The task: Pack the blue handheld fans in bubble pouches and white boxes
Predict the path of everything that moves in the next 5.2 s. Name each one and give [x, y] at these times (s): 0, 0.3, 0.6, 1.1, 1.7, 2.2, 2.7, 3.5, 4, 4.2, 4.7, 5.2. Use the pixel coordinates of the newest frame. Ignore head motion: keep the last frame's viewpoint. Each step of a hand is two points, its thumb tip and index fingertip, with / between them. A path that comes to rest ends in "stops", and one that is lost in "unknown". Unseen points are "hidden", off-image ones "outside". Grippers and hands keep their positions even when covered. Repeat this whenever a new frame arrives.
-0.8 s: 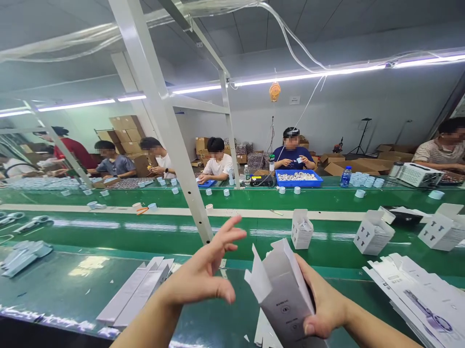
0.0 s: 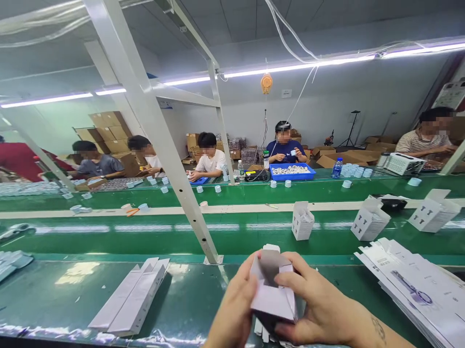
white fan packaging box: hidden hidden [283, 272] [287, 268] [268, 255] [254, 248] [162, 283] [146, 278] [173, 282] stops
white fan packaging box: hidden hidden [273, 255] [273, 255] [273, 255] [273, 255] [273, 255] [278, 292] [279, 284] [282, 282] [296, 260] [292, 267]
left hand: [257, 266]/[264, 257] [276, 271]/[274, 253] [269, 268]/[269, 255] [284, 295]/[273, 271] [274, 306]/[264, 272] [272, 304]/[255, 260] [212, 286]/[230, 282] [169, 306]/[170, 294] outside/[272, 302] outside/[273, 299] [284, 277]/[286, 276] [275, 273]/[271, 261]
right hand: [285, 338]/[270, 289] [296, 332]/[275, 288] [275, 318]/[283, 258] outside/[275, 277] outside/[268, 286] outside/[257, 279] outside/[229, 317] [286, 296]/[298, 296] [291, 288]/[292, 283] [290, 282]/[291, 277] [299, 315]/[287, 233] [284, 312]/[286, 244]

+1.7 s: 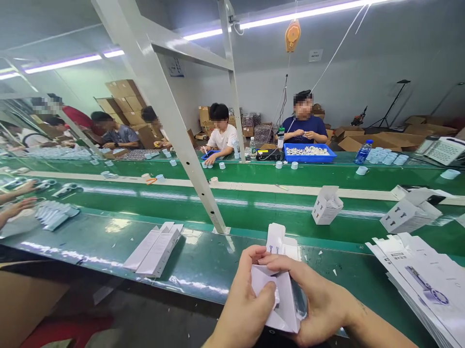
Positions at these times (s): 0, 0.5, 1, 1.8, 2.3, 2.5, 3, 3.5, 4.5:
white fan packaging box: [276, 298] [262, 285] [180, 303] [155, 242] [176, 250] stops
white fan packaging box: [280, 242] [280, 242] [280, 242] [277, 266] [279, 260] [282, 259] [302, 248] [295, 253] [318, 295]
left hand: [272, 286]/[265, 252] [270, 284]/[257, 240] [213, 257]/[231, 255] [179, 264]/[180, 254] [262, 308]/[269, 273] [263, 311]/[271, 271] [286, 261]/[287, 259] [277, 255]/[274, 242] [274, 268]/[278, 271]
right hand: [295, 334]/[268, 268] [291, 324]/[257, 260] [247, 326]/[227, 288] [283, 270]/[295, 271] [290, 265]/[291, 260] [289, 260]/[291, 256] [296, 294]/[294, 218] [281, 287]/[291, 228] [355, 334]/[271, 264]

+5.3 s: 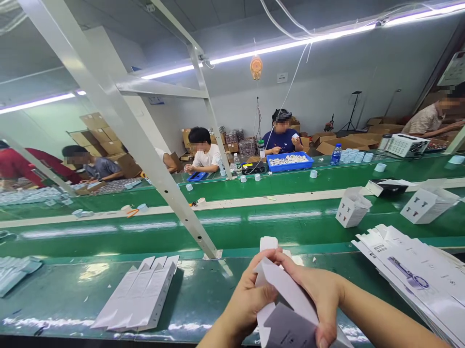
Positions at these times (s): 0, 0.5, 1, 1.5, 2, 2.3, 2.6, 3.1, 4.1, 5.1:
white fan packaging box: [287, 309] [270, 283] [267, 280] [268, 281] [263, 297] [264, 314] [260, 326] [229, 341] [146, 342] [148, 313]
left hand: [276, 285]/[273, 255] [255, 272]/[262, 266] [261, 266]/[261, 252] [273, 289]/[264, 261] [269, 303]/[259, 272] [267, 313]/[253, 277] [268, 318]/[247, 273] [255, 322]/[230, 269] [195, 301]/[211, 292] [191, 329]/[185, 305]
right hand: outside/[265, 252] [290, 336]/[278, 295] [271, 316]/[271, 254] [276, 319]/[267, 267] [283, 338]/[253, 280] [291, 347]/[249, 292] outside/[243, 298] outside/[228, 295] outside/[203, 288] outside/[194, 316]

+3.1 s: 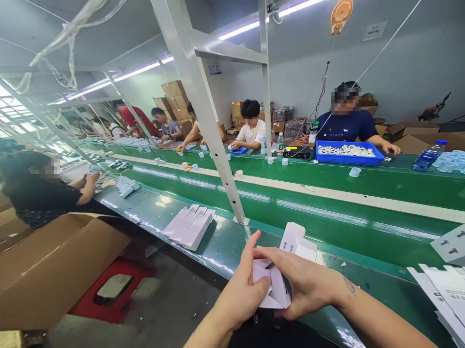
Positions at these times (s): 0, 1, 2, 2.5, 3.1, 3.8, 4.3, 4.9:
white fan packaging box: [272, 284] [227, 259] [217, 247] [200, 227] [204, 229] stops
white fan packaging box: [299, 242] [299, 242] [299, 242] [290, 262] [292, 257] [306, 247] [332, 290] [333, 282]
left hand: [273, 282]/[257, 234] [226, 245]/[237, 244] [218, 261]/[215, 244] [210, 237]/[206, 231] [268, 289]/[282, 266] [287, 243]/[290, 245] [294, 249]/[289, 247] [288, 270]/[292, 265]
right hand: [282, 317]/[255, 252] [233, 295]/[233, 239] [213, 279]/[221, 254] [302, 269]/[311, 271] [303, 271]/[306, 269] [303, 274]/[317, 214] [385, 346]/[284, 263] [375, 345]/[289, 232]

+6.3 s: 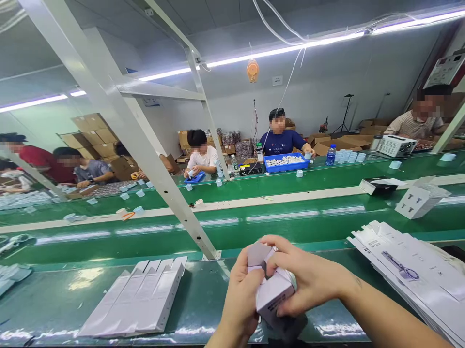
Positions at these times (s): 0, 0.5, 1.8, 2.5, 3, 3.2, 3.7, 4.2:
white fan packaging box: [273, 285] [272, 288] [220, 315] [177, 291] stops
white fan packaging box: [272, 244] [272, 244] [272, 244] [275, 283] [271, 276] [272, 277] [268, 254] [272, 261]
left hand: [269, 270]/[263, 250] [274, 280]/[268, 257] [203, 305]/[219, 299] [238, 316]/[240, 289] [261, 329]/[266, 288] [264, 330]/[269, 287] [259, 269]/[262, 259] [260, 273]/[257, 262]
right hand: [287, 320]/[268, 277] [276, 323]/[267, 259] outside/[209, 318] [289, 283]/[292, 286] [285, 276]/[286, 277] [283, 270]/[286, 272] [276, 284]/[274, 228] [266, 294]/[273, 241]

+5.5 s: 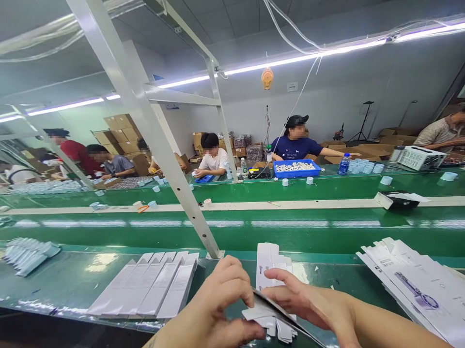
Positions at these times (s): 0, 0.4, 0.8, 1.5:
white fan packaging box: [283, 315] [282, 304] [279, 316] [270, 294]
left hand: [264, 324]/[261, 315] outside/[261, 295] [274, 292]/[276, 272] [267, 276]/[266, 255]
right hand: outside/[258, 275] outside/[263, 260] outside/[259, 266] [289, 326]/[266, 286]

